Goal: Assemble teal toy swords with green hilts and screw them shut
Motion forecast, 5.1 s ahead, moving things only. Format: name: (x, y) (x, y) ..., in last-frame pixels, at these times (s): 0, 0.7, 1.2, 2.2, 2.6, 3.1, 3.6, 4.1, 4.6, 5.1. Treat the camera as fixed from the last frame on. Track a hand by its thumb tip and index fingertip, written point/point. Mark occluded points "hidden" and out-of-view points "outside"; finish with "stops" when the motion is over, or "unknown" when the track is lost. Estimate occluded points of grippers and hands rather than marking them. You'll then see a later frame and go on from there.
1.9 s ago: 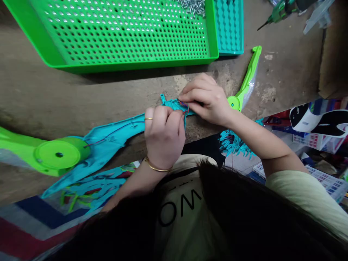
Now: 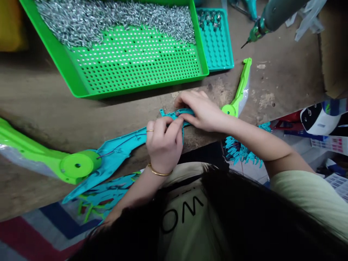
left hand: (181, 125)/(181, 120) (184, 123)/(185, 121) (186, 121)/(184, 121) (185, 122)/(187, 118) (183, 121)/(186, 114) (183, 122)/(187, 117) stops
right hand: (179, 113)/(176, 109) (194, 120)/(193, 118) (193, 117)/(193, 114) (197, 122)/(190, 116) (194, 120)/(189, 116) (192, 116)/(189, 115) (192, 113)/(191, 115) stops

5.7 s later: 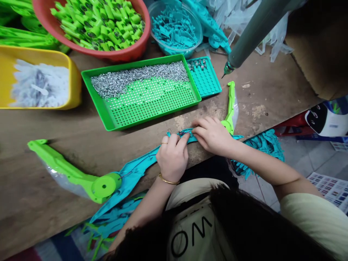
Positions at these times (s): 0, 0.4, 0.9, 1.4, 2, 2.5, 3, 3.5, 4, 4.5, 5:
left hand: (186, 140)/(189, 134) (186, 140)/(188, 134) (186, 141)/(189, 135) (185, 141)/(188, 135) (184, 140)/(188, 135) (184, 140)/(185, 137) (184, 140)/(182, 142) (184, 139)/(182, 143) (183, 139)/(180, 135) stops
right hand: (194, 135)/(193, 133) (193, 133)/(194, 134) (192, 132)/(193, 130) (201, 143)/(198, 133) (212, 147)/(207, 136) (179, 134)/(175, 133) (185, 135)/(181, 134) (183, 135)/(181, 134) (183, 136)/(180, 134) (184, 135)/(184, 134) (185, 134)/(190, 135)

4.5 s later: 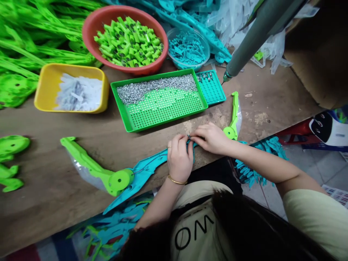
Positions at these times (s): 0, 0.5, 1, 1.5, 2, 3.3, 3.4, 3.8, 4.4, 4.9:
right hand: (191, 138)/(191, 138) (192, 138)/(196, 138) (194, 139)/(195, 139) (194, 136)/(195, 136) (194, 141)/(195, 138) (196, 139)/(194, 136) (195, 142)/(193, 138) (206, 141)/(204, 136) (209, 142)/(206, 133) (216, 142)/(215, 139)

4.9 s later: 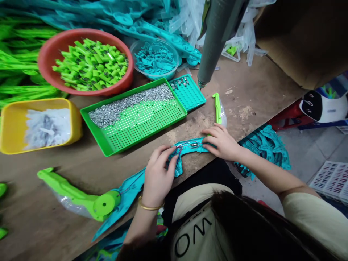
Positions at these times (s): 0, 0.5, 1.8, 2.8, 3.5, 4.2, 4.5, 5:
teal toy shell with wiring and green arms: (174, 152) (171, 158) (158, 161) (161, 161) stops
small green peg: hidden hidden hidden (70, 56) (126, 178) (105, 196) (107, 194) (127, 206)
left hand: (177, 156)/(177, 149) (151, 158)/(155, 152) unknown
right hand: (204, 147)/(203, 144) (203, 154)/(198, 135) (174, 145)/(166, 147) (62, 55)/(78, 57) (120, 188)/(115, 181) (106, 202)/(99, 199) (104, 204)/(98, 200) (98, 172)/(82, 146)

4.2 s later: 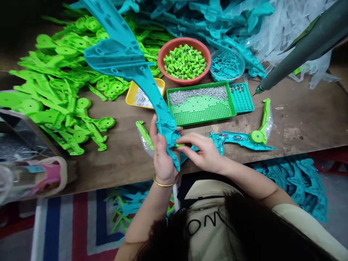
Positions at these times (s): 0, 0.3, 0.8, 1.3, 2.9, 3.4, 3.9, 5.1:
teal toy cover shell: (124, 58) (132, 53) (141, 87) hidden hidden hidden (200, 114) (237, 117)
small green peg: (180, 145) (180, 145) (187, 159) hidden hidden hidden hidden hidden
left hand: (160, 135)/(155, 118) (159, 134)/(159, 116) (149, 140)/(145, 124) unknown
right hand: (180, 149)/(176, 145) (178, 150)/(174, 146) (180, 129)/(176, 109) (178, 66)/(180, 66) (177, 164)/(168, 146) (179, 176)/(152, 149) (246, 140)/(242, 108) (264, 135)/(265, 121)

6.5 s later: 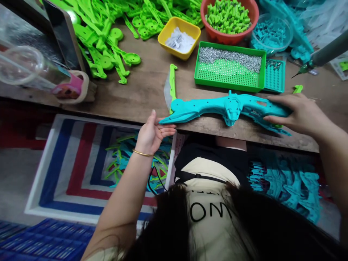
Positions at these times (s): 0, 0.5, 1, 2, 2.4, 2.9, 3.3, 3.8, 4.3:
teal toy shell with wiring and green arms: (233, 116) (229, 113) (235, 112) (249, 104) (249, 104) (255, 104) (257, 113) (255, 114) (258, 110)
teal toy cover shell: (233, 107) (233, 107) (233, 108) (258, 102) (260, 102) (264, 102) (265, 109) (262, 110) (264, 105)
left hand: (156, 110)/(170, 120) (164, 117)/(170, 120) (214, 86)/(208, 84) (279, 120)/(255, 121) (275, 120)/(252, 121) (284, 113)/(269, 108) (291, 106)/(272, 108) (268, 96)/(257, 97) (253, 94)/(240, 98)
right hand: (266, 117)/(266, 98) (263, 115)/(260, 102) (265, 121)/(267, 103) (300, 114)/(288, 120) (288, 139)/(282, 135) (298, 130)/(283, 130) (303, 123)/(291, 126) (314, 120)/(299, 124) (271, 103)/(258, 116)

